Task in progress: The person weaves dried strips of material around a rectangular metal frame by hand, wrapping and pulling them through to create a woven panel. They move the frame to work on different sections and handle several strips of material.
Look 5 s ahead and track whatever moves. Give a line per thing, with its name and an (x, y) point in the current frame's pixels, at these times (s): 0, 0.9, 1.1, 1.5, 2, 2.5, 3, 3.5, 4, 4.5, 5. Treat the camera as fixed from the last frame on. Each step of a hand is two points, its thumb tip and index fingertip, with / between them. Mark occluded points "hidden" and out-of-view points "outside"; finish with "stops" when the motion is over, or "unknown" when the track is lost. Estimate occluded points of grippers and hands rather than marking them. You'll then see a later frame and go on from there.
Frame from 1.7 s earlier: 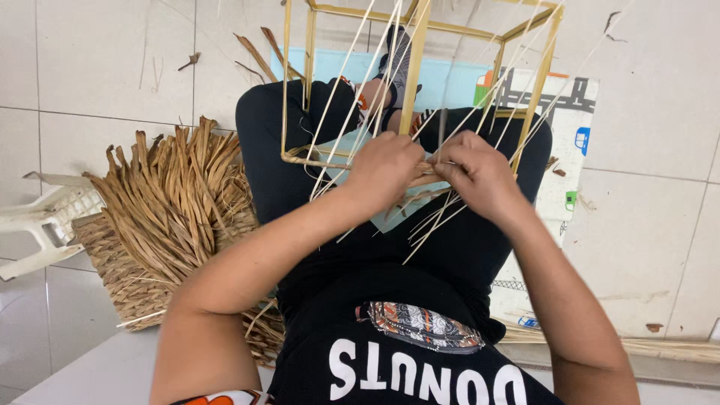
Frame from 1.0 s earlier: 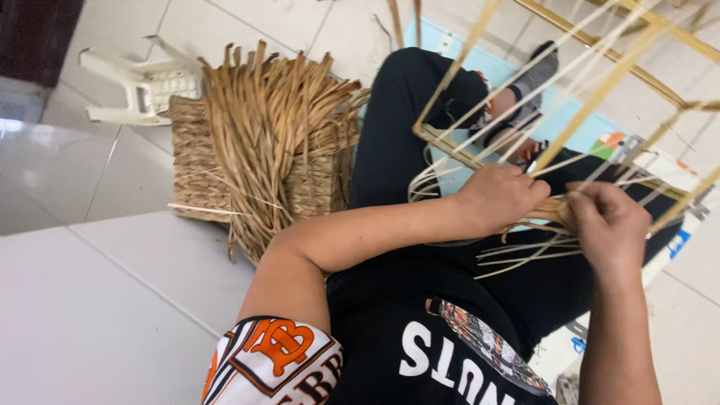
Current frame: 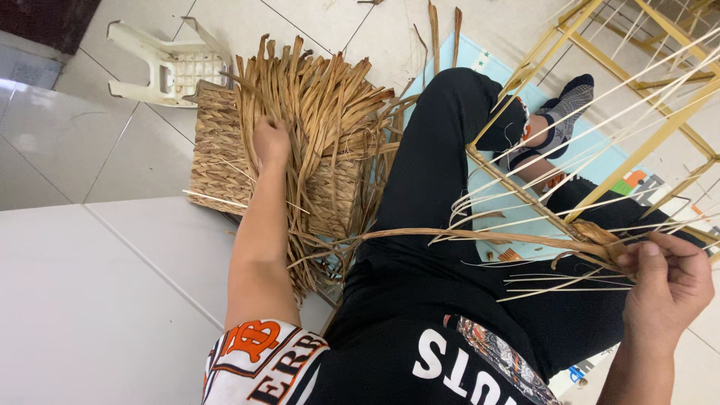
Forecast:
gold metal frame with white reeds: (624, 141) (644, 145) (644, 145) (635, 151) (625, 156) (626, 158) (618, 151) (619, 151) (627, 154) (628, 159) (625, 150)
dried brown weaving strip: (472, 234) (498, 234) (498, 234) (453, 181) (429, 198) (425, 199) (433, 196) (448, 168) (415, 179) (530, 119) (524, 141)
dried brown weaving strip: (257, 124) (575, 202) (577, 222) (480, 187) (462, 202) (458, 203) (460, 199) (472, 179) (436, 183) (446, 221) (456, 260)
left hand: (282, 117)/(275, 121) (437, 167)/(460, 147) (565, 243)/(593, 200) (597, 245)/(599, 237) (584, 245)/(587, 238) (579, 247)/(580, 241) (574, 245)/(587, 234) (559, 242)/(564, 232) (565, 229)/(552, 221) (566, 252)/(570, 242) (591, 240)/(596, 227)
right hand: (650, 248)/(650, 247) outside/(714, 262) (632, 246)/(625, 235) (633, 249)/(638, 238) (578, 270)/(586, 267) (605, 237)/(602, 239) (601, 233)/(599, 237) (601, 233)/(598, 238) (600, 239)/(614, 240) (588, 240)/(594, 243) (581, 254)/(586, 254)

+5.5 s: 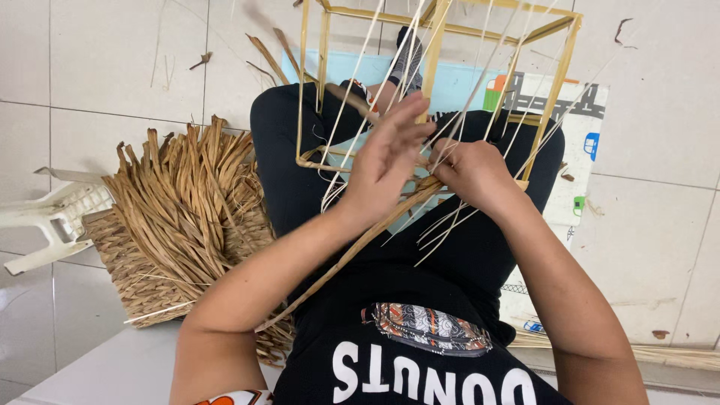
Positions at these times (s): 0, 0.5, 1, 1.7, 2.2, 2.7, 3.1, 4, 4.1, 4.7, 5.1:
gold metal frame with white reeds: (432, 81) (432, 84) (431, 85) (435, 85) (438, 84) (439, 81) (443, 87) (460, 94) (460, 90) (446, 88) (451, 88)
dried brown weaving strip: (343, 96) (303, 186) (292, 172) (293, 153) (416, 183) (386, 191) (381, 193) (370, 224) (398, 203) (346, 184) (294, 183)
dried brown weaving strip: (354, 250) (353, 249) (264, 177) (310, 132) (301, 95) (412, 88) (446, 73) (327, 181) (326, 180) (271, 188) (266, 198)
left hand: (411, 154)/(421, 117) (401, 175)/(405, 169) (404, 162)/(407, 158) (386, 189)/(388, 177) (403, 188)/(411, 179) (424, 142)/(422, 132) (429, 142)/(417, 133) (344, 203)/(346, 207) (378, 211)/(374, 210) (403, 196)/(405, 190) (388, 166)/(391, 162)
right hand: (435, 169)/(434, 163) (438, 157)/(433, 153) (438, 156)/(436, 154) (421, 171)/(424, 168) (430, 171)/(434, 169) (432, 156)/(443, 149) (429, 165)/(430, 159) (461, 173)/(462, 159) (453, 179)/(454, 167) (430, 176)/(431, 167) (432, 166)/(434, 152)

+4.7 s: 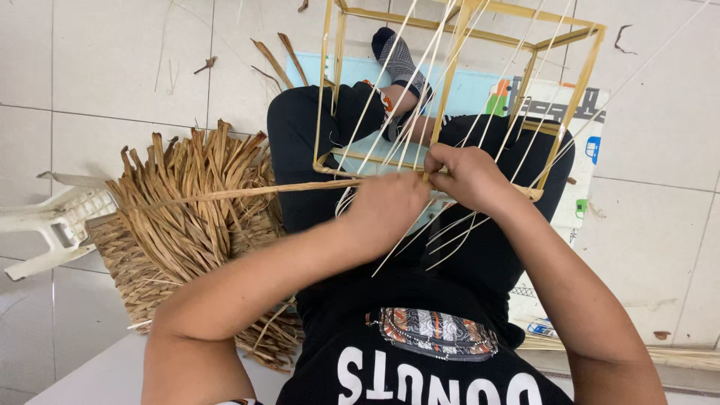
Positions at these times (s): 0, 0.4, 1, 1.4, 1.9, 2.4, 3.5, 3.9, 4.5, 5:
gold metal frame with white reeds: (452, 90) (457, 90) (455, 90) (455, 91) (459, 92) (463, 86) (463, 96) (467, 98) (461, 95) (461, 91)
dried brown weaving strip: (351, 186) (299, 184) (439, 99) (331, 108) (302, 174) (373, 177) (303, 163) (294, 150) (375, 123) (296, 150)
dried brown weaving strip: (276, 189) (271, 199) (253, 215) (349, 235) (411, 175) (375, 146) (292, 185) (272, 194) (259, 209) (317, 289)
left hand: (408, 197)/(410, 191) (392, 168)/(396, 164) (429, 151)/(435, 137) (414, 150)/(420, 136) (385, 176)/(391, 167) (372, 159)/(367, 142) (390, 196)/(385, 176) (377, 167)/(372, 163) (399, 170)/(396, 149) (375, 160)/(381, 153)
right hand: (435, 178)/(436, 169) (438, 167)/(439, 154) (430, 183)/(432, 176) (420, 174)/(412, 162) (424, 160)/(423, 160) (402, 175)/(409, 170) (405, 182)/(402, 173) (412, 169)/(416, 164) (400, 181)/(405, 175) (389, 169)/(388, 161)

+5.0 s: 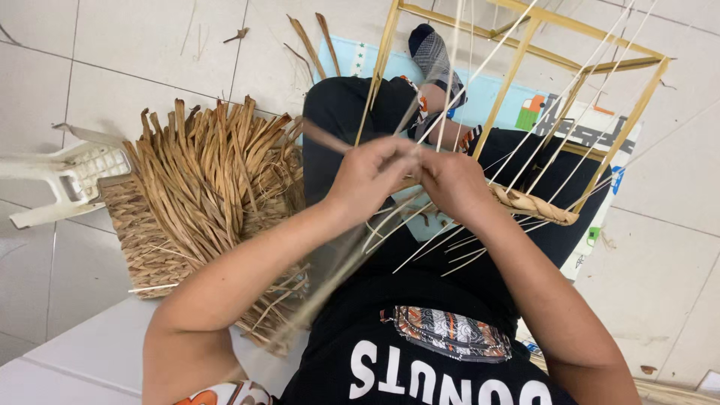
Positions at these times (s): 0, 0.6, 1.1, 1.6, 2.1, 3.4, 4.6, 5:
gold metal frame with white reeds: (509, 101) (482, 99) (459, 96) (476, 101) (509, 102) (515, 107) (520, 104) (513, 102)
dried brown weaving strip: (328, 139) (381, 171) (350, 165) (363, 169) (314, 163) (333, 169) (321, 157) (319, 163)
dried brown weaving strip: (332, 281) (357, 214) (347, 214) (356, 216) (308, 180) (317, 185) (379, 190) (273, 210)
dried brown weaving strip: hidden hidden (160, 193) (330, 108) (299, 177) (299, 183) (390, 77) (316, 142)
left hand: (411, 160)/(417, 153) (337, 171)/(333, 167) (187, 203)/(177, 211) (258, 154)/(264, 137) (405, 191)/(408, 154) (407, 199)/(406, 191) (416, 153)/(421, 144) (395, 163)/(400, 163)
right hand: (418, 170)/(418, 162) (428, 164)/(429, 160) (458, 155)/(461, 148) (467, 138)/(462, 119) (435, 171)/(439, 162) (434, 167)/(435, 168) (423, 177)/(430, 172) (410, 164)/(415, 156)

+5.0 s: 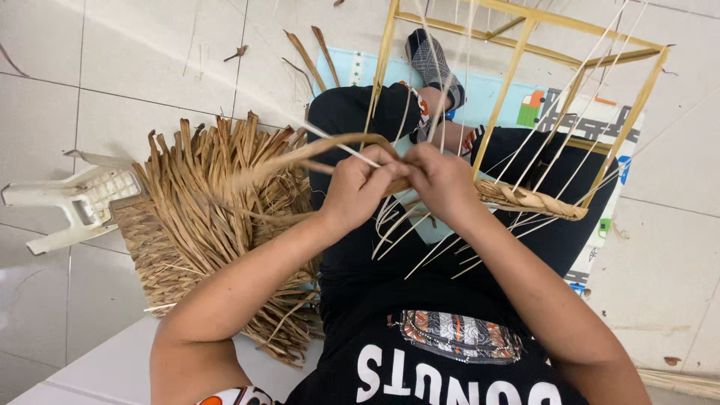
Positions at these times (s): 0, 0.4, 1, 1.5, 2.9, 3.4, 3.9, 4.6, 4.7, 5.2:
dried brown weaving strip: (276, 216) (383, 190) (380, 178) (268, 127) (283, 207) (261, 167) (267, 166) (366, 162) (363, 163) (352, 164)
dried brown weaving strip: (315, 147) (382, 181) (273, 172) (301, 94) (293, 160) (254, 161) (331, 60) (398, 68) (387, 54) (397, 69)
left hand: (394, 165)/(399, 164) (373, 173)/(368, 171) (365, 162)/(357, 155) (376, 152)/(382, 133) (356, 182)/(357, 176) (346, 161)/(345, 159) (378, 131)/(384, 125) (368, 118)/(370, 110) (367, 131)/(369, 112) (345, 133)/(341, 127)
right hand: (409, 165)/(413, 157) (404, 170)/(403, 161) (409, 162)/(419, 150) (395, 170)/(403, 167) (392, 153)/(387, 150) (368, 169)/(375, 158) (384, 158)/(389, 157) (377, 143)/(381, 139) (374, 150)/(374, 146) (379, 146)/(379, 136)

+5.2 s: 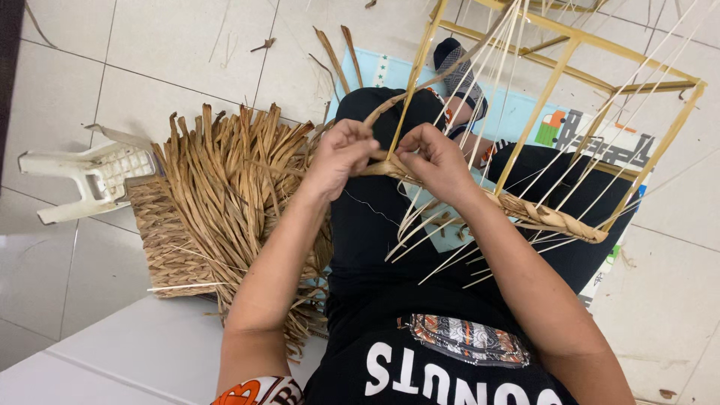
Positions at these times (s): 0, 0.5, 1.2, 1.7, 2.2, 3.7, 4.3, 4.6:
dried brown weaving strip: (371, 170) (352, 166) (292, 161) (500, 206) (500, 197) (458, 224) (569, 257) (470, 222)
dried brown weaving strip: (428, 82) (349, 140) (387, 158) (253, 95) (352, 94) (464, 103) (446, 109) (438, 180)
left hand: (370, 139)/(366, 133) (313, 116)/(306, 99) (397, 164)/(386, 155) (377, 152)/(374, 152) (380, 152)/(389, 141) (413, 157)/(416, 152) (421, 158)/(414, 159) (424, 154)/(424, 146)
right hand: (402, 155)/(403, 145) (399, 160)/(393, 124) (394, 169)/(392, 145) (396, 171)/(397, 165) (419, 143)/(410, 129) (433, 168)/(428, 162) (436, 176)/(444, 175) (446, 186)/(451, 181)

